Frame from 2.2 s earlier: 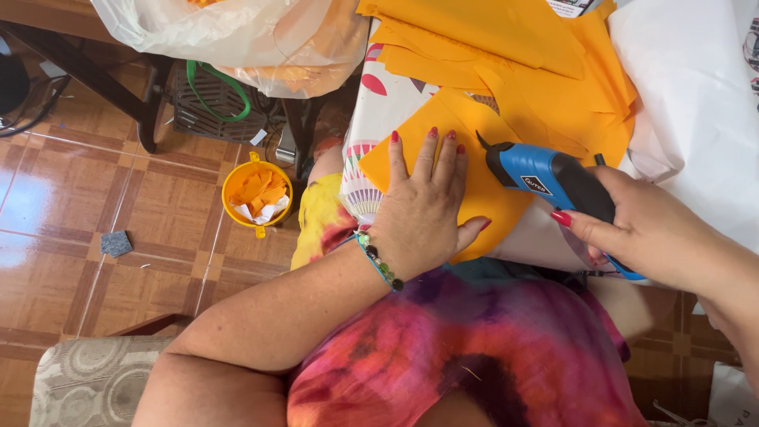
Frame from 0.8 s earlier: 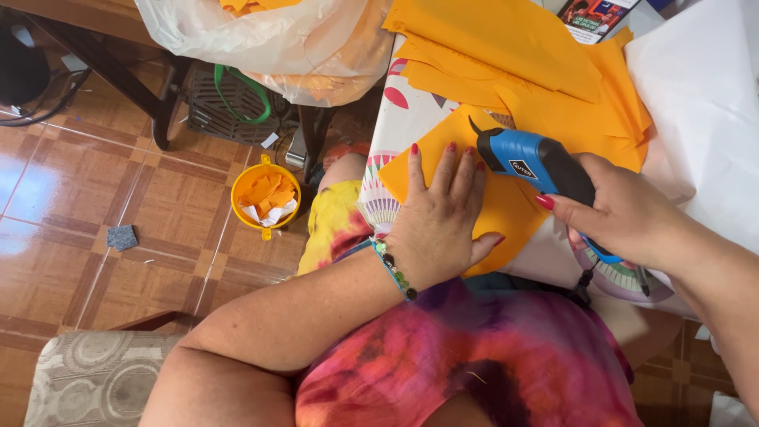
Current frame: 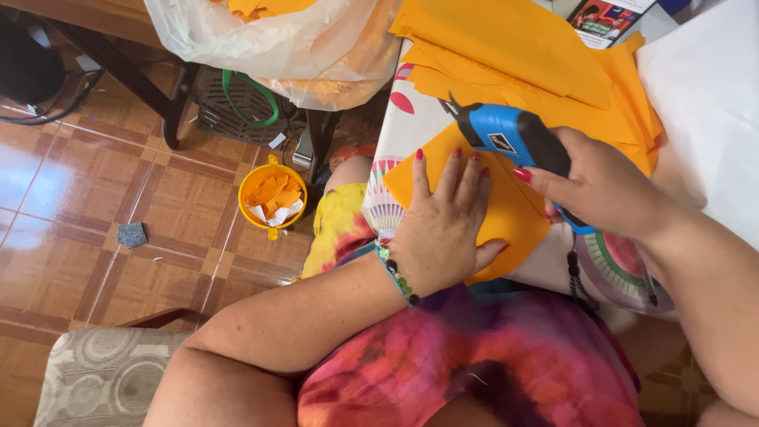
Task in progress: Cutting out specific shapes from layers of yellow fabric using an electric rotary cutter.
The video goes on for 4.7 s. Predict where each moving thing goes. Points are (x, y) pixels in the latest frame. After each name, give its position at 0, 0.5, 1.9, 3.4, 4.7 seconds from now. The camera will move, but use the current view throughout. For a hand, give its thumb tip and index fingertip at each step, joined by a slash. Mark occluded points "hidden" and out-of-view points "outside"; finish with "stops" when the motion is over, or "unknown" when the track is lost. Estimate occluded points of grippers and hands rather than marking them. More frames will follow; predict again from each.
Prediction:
blue and black electric cutter: (525, 145) (612, 122) (618, 146) stops
yellow fabric offcut strips: (529, 158) (529, 158) (511, 154) (519, 153) (519, 142)
left hand: (507, 247)/(486, 174) (506, 245)/(489, 172) (519, 240)/(499, 171) stops
right hand: (524, 174)/(532, 162) (604, 152)/(640, 107) (528, 157)/(535, 148) (527, 163)/(521, 153) (521, 152)/(503, 135)

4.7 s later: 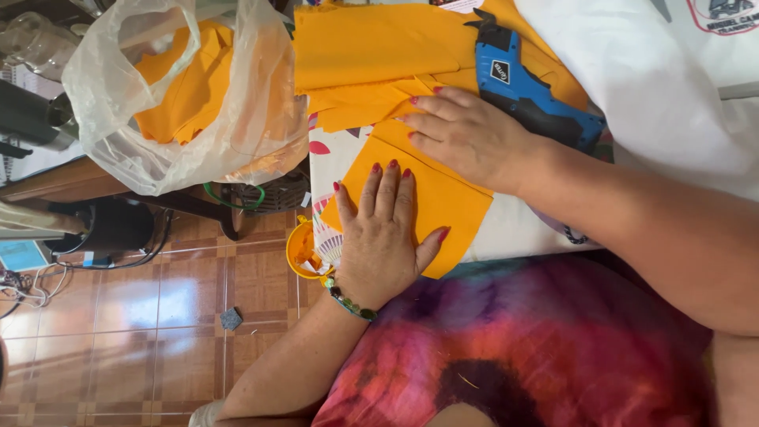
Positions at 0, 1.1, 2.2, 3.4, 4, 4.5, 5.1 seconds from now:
blue and black electric cutter: (528, 91) (545, 158) (595, 225) (588, 222) (578, 214) stops
yellow fabric offcut strips: (425, 136) (436, 151) stops
right hand: (435, 142)/(413, 135) (574, 218)/(583, 141) (647, 269)/(643, 252) (637, 271)/(614, 221) (628, 264)/(603, 208) (601, 262)/(598, 228) (592, 249)/(585, 211)

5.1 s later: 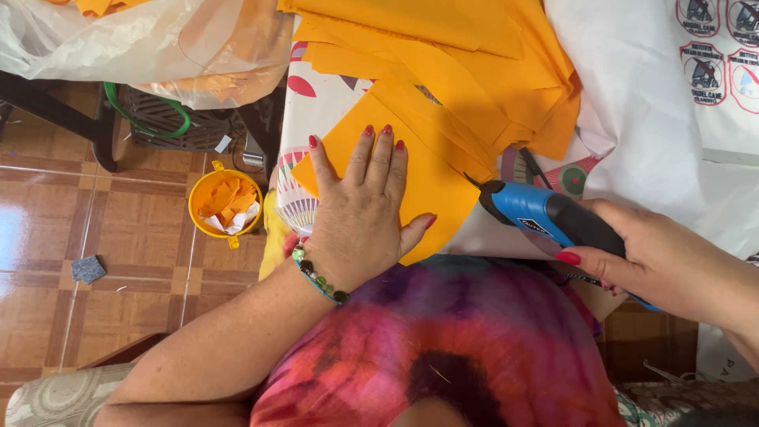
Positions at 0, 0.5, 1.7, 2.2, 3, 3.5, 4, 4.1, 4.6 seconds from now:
blue and black electric cutter: (557, 219) (553, 214) (519, 184) (497, 171) (467, 140) (442, 122) (414, 85) (436, 50) (495, 51)
right hand: (565, 256)/(559, 219) (554, 245)/(552, 230) (524, 214)/(530, 206) (498, 197)/(527, 212) (471, 167)/(485, 162) (442, 151)/(458, 151) (412, 109)/(426, 109) (431, 90)/(446, 65) (481, 93)/(513, 26)

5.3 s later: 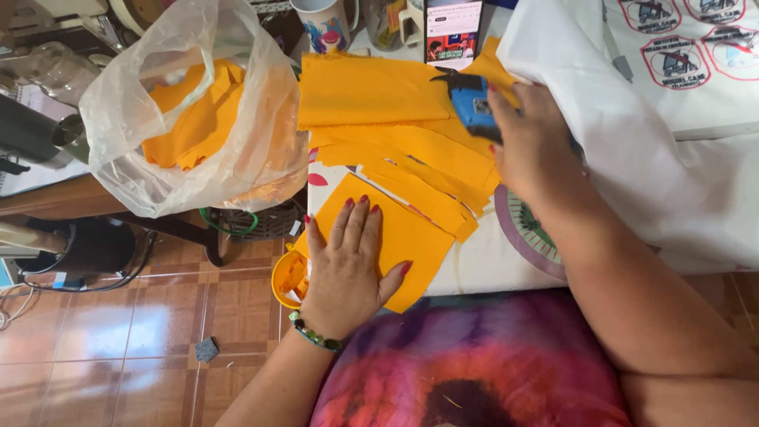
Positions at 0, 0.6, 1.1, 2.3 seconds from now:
blue and black electric cutter: (489, 113) (504, 121) stops
yellow fabric offcut strips: (422, 197) (407, 182) (417, 178) (400, 247)
left hand: (410, 263)/(376, 209) (408, 262)/(377, 207) (408, 262)/(377, 208) (399, 242)/(390, 195)
right hand: (489, 143)/(488, 94) (428, 209)/(423, 167) (453, 196)/(449, 176) (428, 244)/(406, 228)

